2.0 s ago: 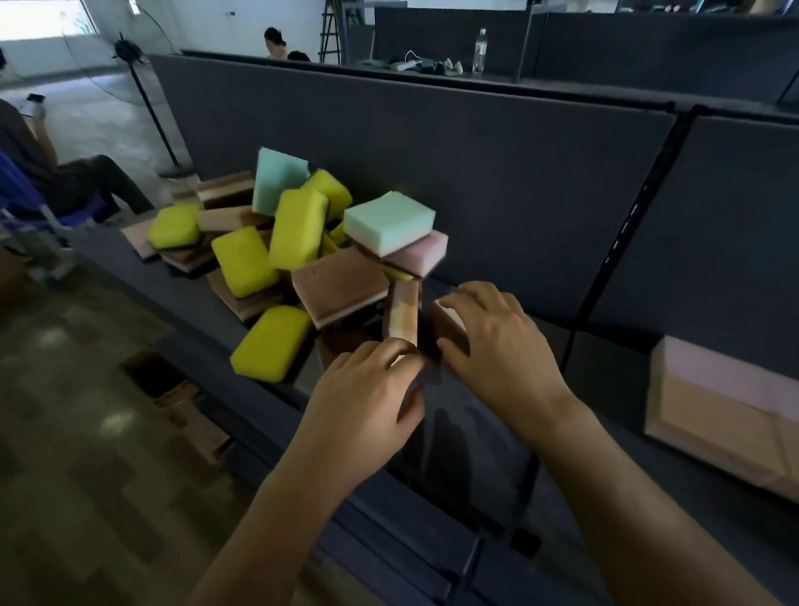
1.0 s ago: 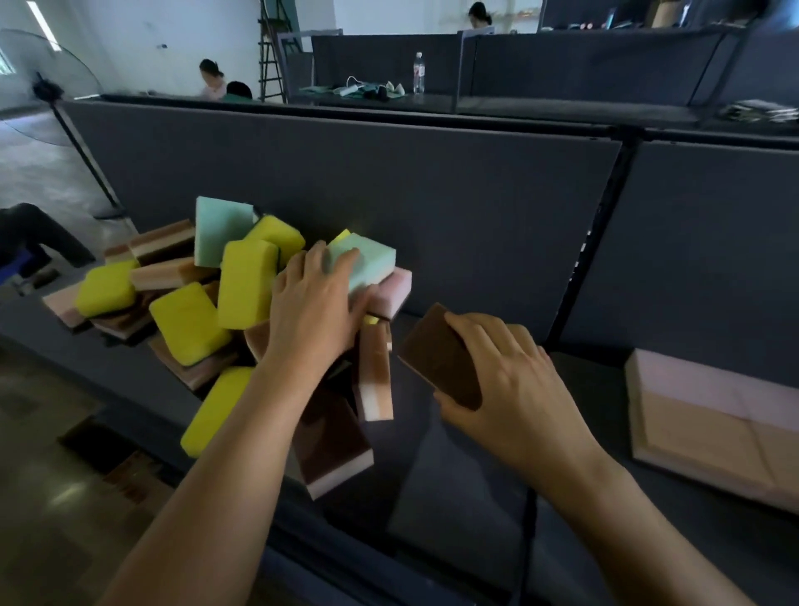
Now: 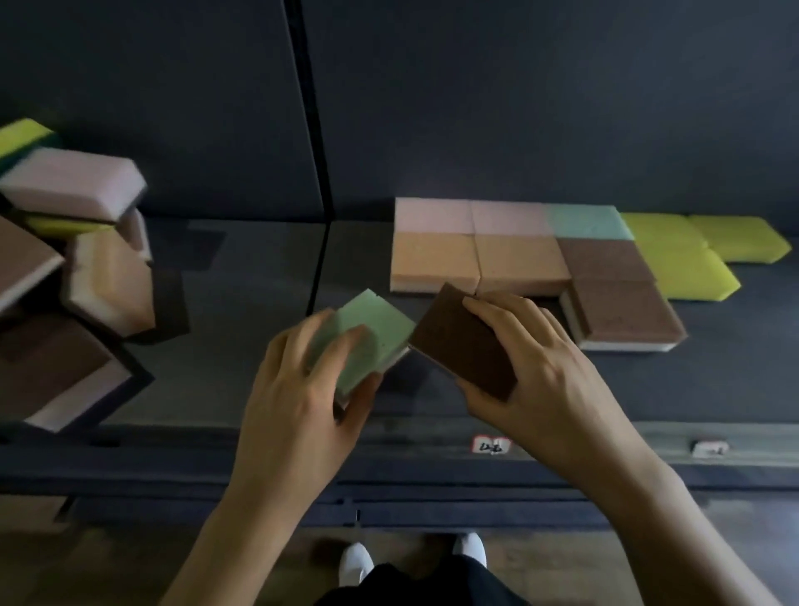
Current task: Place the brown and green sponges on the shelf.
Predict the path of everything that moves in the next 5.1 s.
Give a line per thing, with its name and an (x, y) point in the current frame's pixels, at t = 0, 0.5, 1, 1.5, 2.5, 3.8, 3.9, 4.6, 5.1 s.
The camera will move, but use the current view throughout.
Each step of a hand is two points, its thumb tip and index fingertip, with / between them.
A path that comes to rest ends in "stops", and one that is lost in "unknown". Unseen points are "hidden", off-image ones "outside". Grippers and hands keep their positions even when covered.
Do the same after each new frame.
brown sponge: (467, 342) (506, 352) (521, 350) (517, 334) (539, 337) (543, 311) stops
mint green sponge: (360, 340) (394, 341) (362, 350) (362, 350) (362, 350) (362, 350) (362, 350) (362, 350) (385, 343)
left hand: (372, 385)/(355, 335) (434, 388)/(417, 328) (486, 376)/(489, 317) (478, 354)/(501, 302) (533, 377)/(536, 305) (527, 348)/(554, 308) (525, 346)/(554, 307) (494, 346)/(480, 293) (405, 391)/(365, 325)
right hand: (457, 384)/(471, 300) (499, 394)/(503, 312) (524, 386)/(526, 317) (540, 360)/(541, 307) (611, 350)/(610, 299) (619, 347)/(603, 315) (617, 349)/(603, 315) (583, 323)/(576, 288) (446, 357)/(428, 304)

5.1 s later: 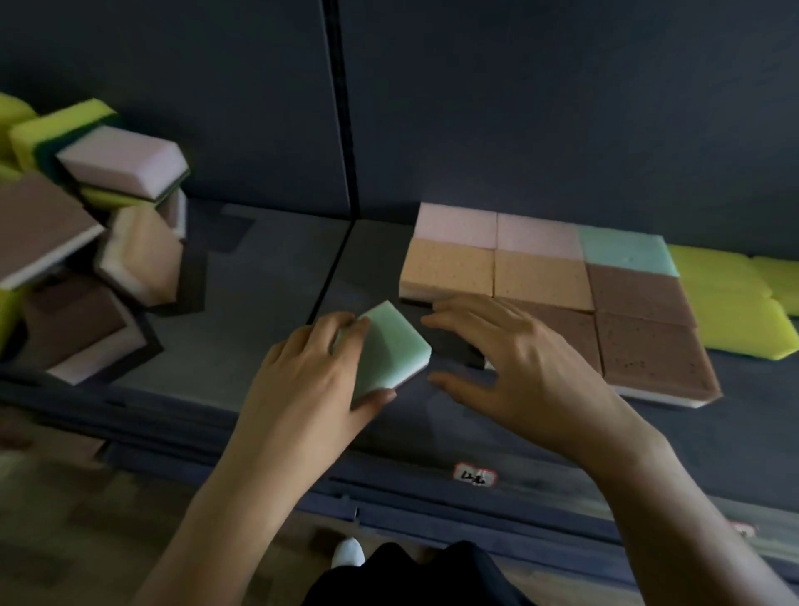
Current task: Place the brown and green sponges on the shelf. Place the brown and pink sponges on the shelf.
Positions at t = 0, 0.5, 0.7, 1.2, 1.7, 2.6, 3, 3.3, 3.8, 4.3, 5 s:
mint green sponge: (381, 350) (408, 359) (418, 357) (432, 361) (433, 357) (443, 317) (436, 320) stops
left hand: (391, 403)/(363, 329) (402, 411)/(404, 325) (408, 408)/(413, 331) (422, 415)/(432, 345) (429, 399)/(448, 352) (442, 365)/(470, 322) (511, 375)/(524, 316) (502, 361)/(541, 326) (525, 369)/(539, 321) (298, 376)/(286, 333) (15, 285)/outside
right hand: (434, 375)/(425, 318) (423, 397)/(423, 316) (432, 399)/(436, 314) (532, 374)/(520, 330) (537, 367)/(520, 334) (538, 364)/(518, 331) (598, 387)/(613, 328) (610, 393)/(623, 338) (608, 373)/(609, 323) (359, 359)/(354, 303) (59, 311)/(56, 252)

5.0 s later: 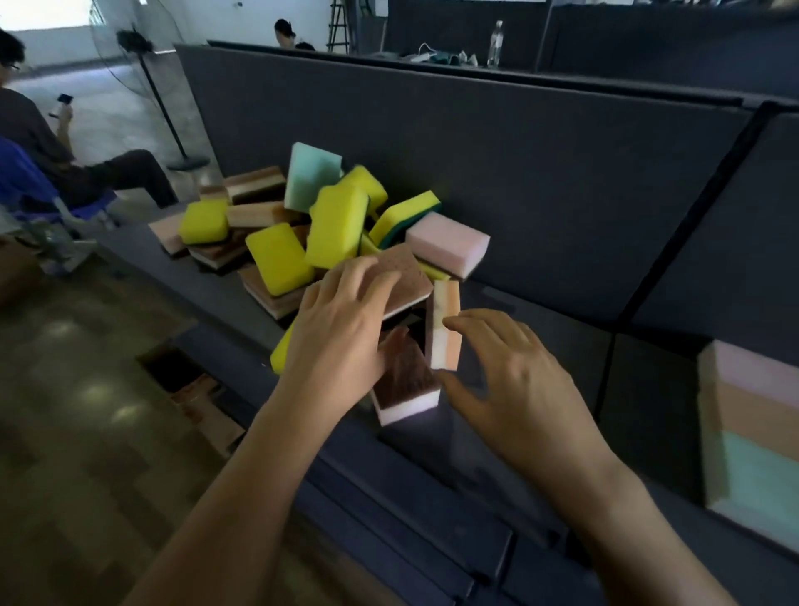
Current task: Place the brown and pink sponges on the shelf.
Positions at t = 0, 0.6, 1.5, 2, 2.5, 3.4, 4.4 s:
brown sponge: (393, 280) (395, 282) outside outside outside stops
tan sponge with dark backing: (443, 324) (445, 307) outside outside outside outside outside
left hand: (387, 335)/(388, 275) (398, 322)/(391, 254) outside outside outside outside outside
right hand: (441, 375)/(449, 325) (427, 332)/(450, 286) outside outside outside outside outside

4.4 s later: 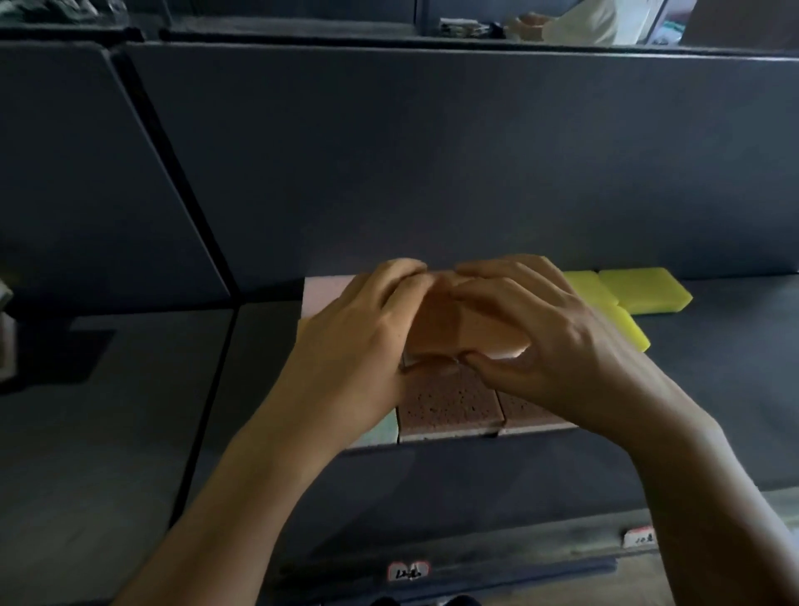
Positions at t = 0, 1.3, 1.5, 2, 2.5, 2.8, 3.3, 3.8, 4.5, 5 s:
brown sponge: (367, 354) (367, 354) (367, 354) (367, 354) (367, 354) (367, 354) (367, 354) (370, 357) (397, 366) (430, 330)
tan sponge with dark backing: (459, 319) (336, 282) (333, 283) (337, 278) (345, 270) (345, 275) stops
left hand: (458, 363)/(441, 274) (325, 308)/(322, 247) (320, 309)/(320, 252) (331, 299)/(349, 260) (335, 293)/(347, 258) (338, 297)/(353, 268) (341, 303)/(356, 270) (374, 350)/(346, 297) (402, 407)/(381, 330) (408, 384)/(392, 295)
right hand: (463, 353)/(454, 285) (406, 303)/(393, 280) (408, 303)/(397, 286) (401, 303)/(392, 290) (399, 301)/(396, 299) (407, 307)/(391, 298) (396, 300)/(388, 298) (431, 307)/(413, 292) (414, 410)/(384, 321) (437, 374)/(411, 297)

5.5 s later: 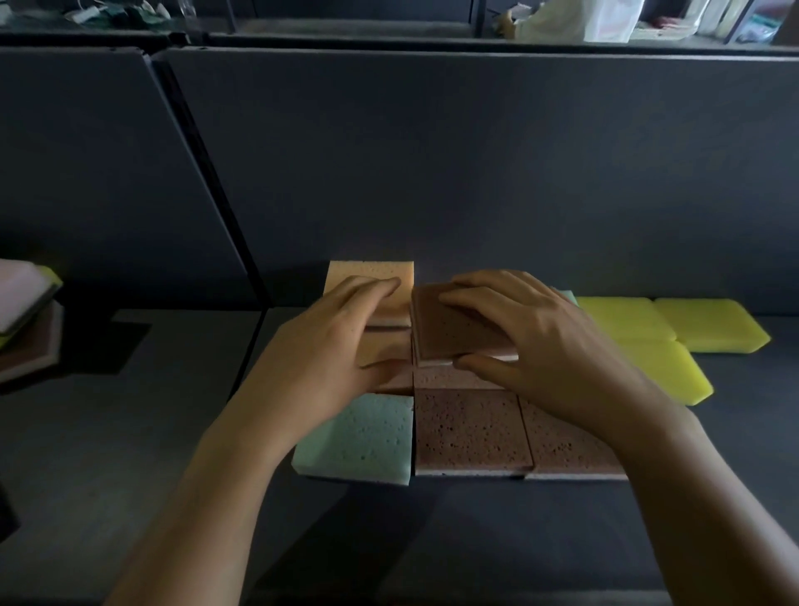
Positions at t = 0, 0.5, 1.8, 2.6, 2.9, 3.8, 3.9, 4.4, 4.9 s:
brown sponge: (462, 325) (462, 297) (454, 292) stops
pink sponge: (21, 291) (21, 291) (21, 291) (21, 291) (21, 291) (21, 291) (21, 291) (6, 284) (60, 276)
left hand: (415, 365)/(402, 276) (363, 304)/(395, 284) (364, 313)/(390, 284) (396, 486)/(414, 394) (399, 475)/(410, 393) outside outside outside outside
right hand: (458, 361)/(444, 292) (451, 326)/(445, 265) (441, 321)/(438, 273) (439, 476)/(423, 392) (440, 469)/(421, 401) outside outside outside outside

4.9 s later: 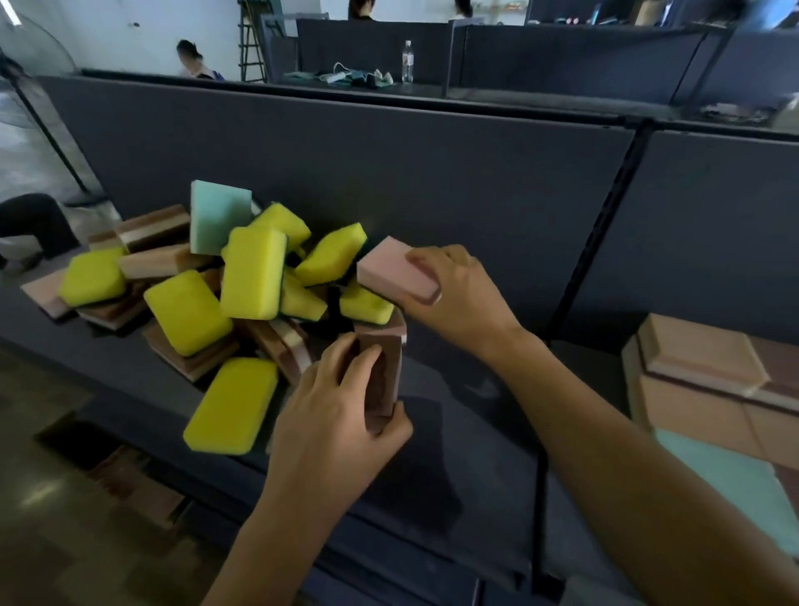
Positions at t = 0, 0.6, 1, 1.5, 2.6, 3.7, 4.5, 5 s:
dark brown and pale sponge: (378, 372) (706, 457) outside outside (735, 490) (735, 490) (735, 490) (748, 461)
pink sponge: (398, 274) (777, 398) outside outside outside outside outside outside
left hand: (401, 409)/(381, 350) (741, 520)/(711, 420) outside outside outside outside outside outside
right hand: (402, 299)/(413, 253) outside outside outside outside outside outside outside

